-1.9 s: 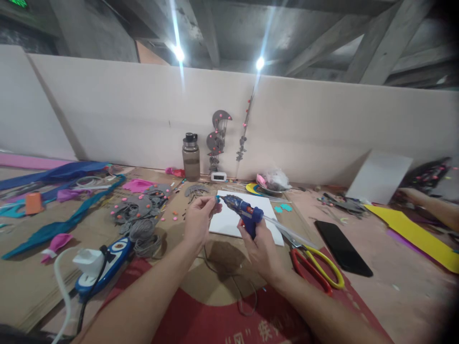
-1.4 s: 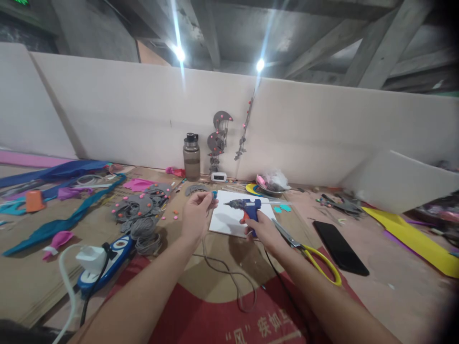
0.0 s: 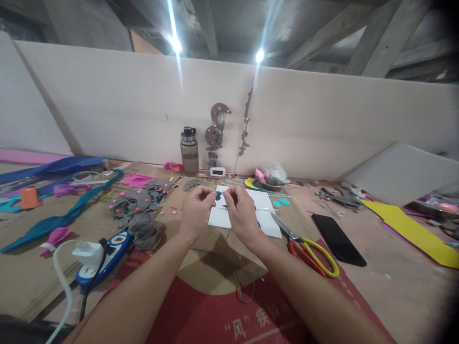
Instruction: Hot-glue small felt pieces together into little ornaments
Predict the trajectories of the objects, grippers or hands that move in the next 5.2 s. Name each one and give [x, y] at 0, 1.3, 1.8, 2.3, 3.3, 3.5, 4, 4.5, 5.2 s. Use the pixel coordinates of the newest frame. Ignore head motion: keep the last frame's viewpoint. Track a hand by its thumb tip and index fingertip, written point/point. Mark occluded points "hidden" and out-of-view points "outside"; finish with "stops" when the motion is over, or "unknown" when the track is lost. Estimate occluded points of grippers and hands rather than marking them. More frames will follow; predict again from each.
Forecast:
blue hot glue gun: hidden hidden hidden [226, 207] [226, 207] [226, 207] [226, 207] [243, 211] [241, 191]
small teal felt ornament with grey string: [218, 196] [225, 199] [224, 200] [225, 199] [220, 199] [216, 195] [203, 188] [206, 186] [210, 187]
left hand: [217, 193]/[216, 196] [226, 198]/[228, 197] [222, 198]/[226, 194] [221, 194]/[224, 195] [219, 196]/[220, 198] [214, 192]/[214, 194] [201, 186]/[200, 187] [205, 185]/[202, 186] [209, 187]/[207, 188]
right hand: [227, 192]/[226, 198] [231, 196]/[229, 200] [229, 196]/[228, 200] [231, 196]/[230, 200] [228, 198]/[225, 197] [227, 199]/[224, 199] [219, 220]/[217, 227] [246, 220]/[253, 217] [240, 208]/[238, 203]

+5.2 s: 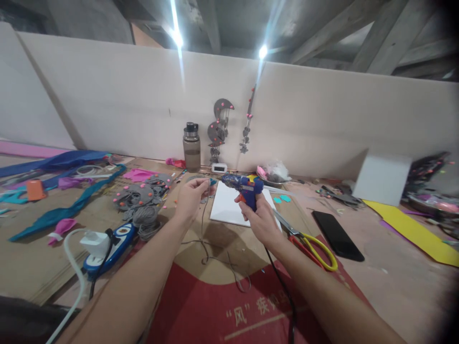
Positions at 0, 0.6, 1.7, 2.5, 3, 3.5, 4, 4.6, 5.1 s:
blue hot glue gun: [244, 185] [240, 189] hidden [254, 204] stops
small teal felt ornament with grey string: [213, 182] [215, 183] [214, 183] [219, 193] [227, 192] [227, 193] [232, 192] [230, 195] [227, 194]
left hand: [212, 181]/[210, 182] [215, 183]/[213, 184] [214, 183]/[211, 185] [222, 194]/[225, 192] [227, 191]/[227, 193] [227, 192]/[226, 193] [231, 192]/[230, 192] [229, 195]/[230, 194] [225, 192]/[225, 193]

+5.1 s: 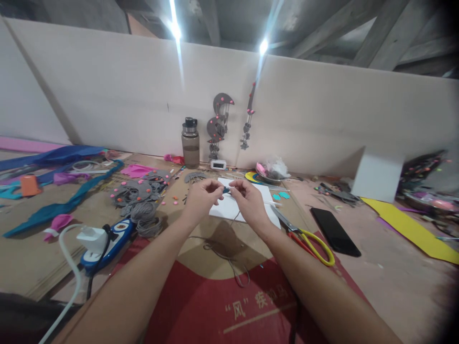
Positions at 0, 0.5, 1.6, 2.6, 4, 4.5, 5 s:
blue hot glue gun: [254, 200] [254, 200] [254, 200] [255, 188] [242, 195] stops
small teal felt ornament with grey string: [227, 190] [229, 191] [208, 180] [214, 184] stops
left hand: [224, 188]/[224, 190] [229, 190]/[229, 192] [207, 179]/[206, 180] [214, 182]/[212, 184] [220, 185]/[218, 185] stops
right hand: [233, 188]/[230, 186] [233, 190]/[232, 192] [223, 201]/[222, 209] [248, 200]/[247, 190] [241, 205]/[240, 197] stops

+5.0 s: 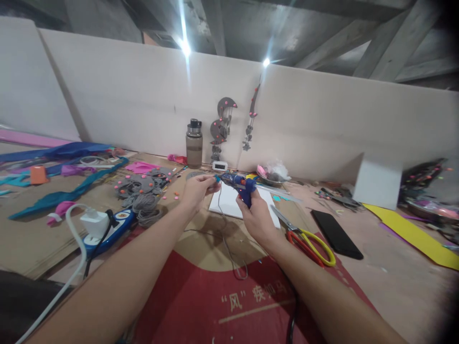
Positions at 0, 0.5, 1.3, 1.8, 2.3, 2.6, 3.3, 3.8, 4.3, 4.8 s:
blue hot glue gun: [241, 183] [241, 185] [240, 185] [240, 186] [245, 192] [247, 195] hidden hidden hidden hidden
small teal felt ornament with grey string: [218, 178] [217, 178] [218, 180] [218, 180] [216, 179] [224, 183] [238, 192] stops
left hand: [219, 178]/[217, 179] [218, 178]/[216, 179] [219, 179]/[216, 180] [218, 178]/[216, 180] [216, 178]/[214, 179] [223, 184]/[222, 184] [236, 193]/[236, 192] [239, 191]/[237, 191] [238, 191]/[236, 190] [240, 192]/[239, 194]

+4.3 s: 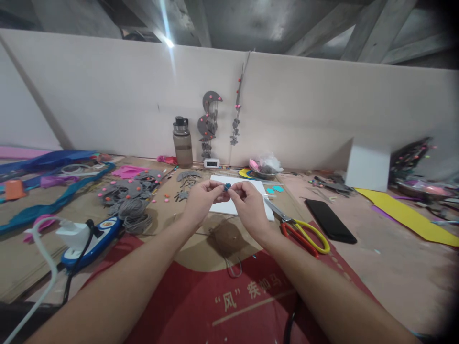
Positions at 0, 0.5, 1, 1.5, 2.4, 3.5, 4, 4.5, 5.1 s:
small teal felt ornament with grey string: [227, 186] [229, 188] [229, 190] [230, 191] [229, 190] [230, 201] stops
left hand: [227, 187]/[225, 187] [228, 189]/[228, 190] [228, 191]/[228, 193] [229, 191]/[230, 192] [213, 188]/[210, 193] [224, 193]/[221, 192] [224, 195]/[221, 191] [220, 196]/[220, 193] [224, 197]/[224, 192]
right hand: [231, 190]/[231, 192] [232, 190]/[234, 195] [232, 191]/[235, 191] [232, 191]/[234, 193] [231, 189]/[234, 194] [232, 202]/[234, 207] stops

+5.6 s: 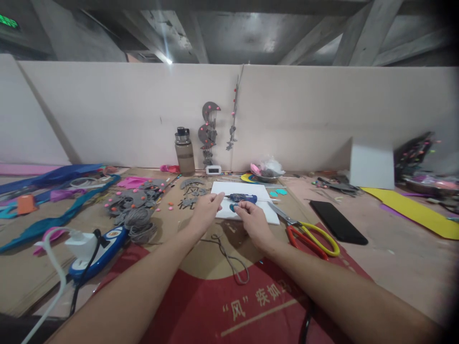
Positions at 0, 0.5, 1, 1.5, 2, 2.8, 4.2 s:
small teal felt ornament with grey string: [233, 207] [234, 205] [233, 206] [206, 187] [194, 180] [215, 190] [213, 191]
left hand: [225, 194]/[222, 208] [234, 203]/[235, 203] [234, 205]/[233, 207] [206, 187]/[205, 188] [194, 180]/[193, 182] [215, 189]/[214, 192] [214, 190]/[212, 194]
right hand: [235, 205]/[237, 212] [237, 204]/[238, 211] [236, 206]/[236, 210] [231, 209]/[228, 214] [255, 184]/[249, 199] [252, 205]/[254, 205] unknown

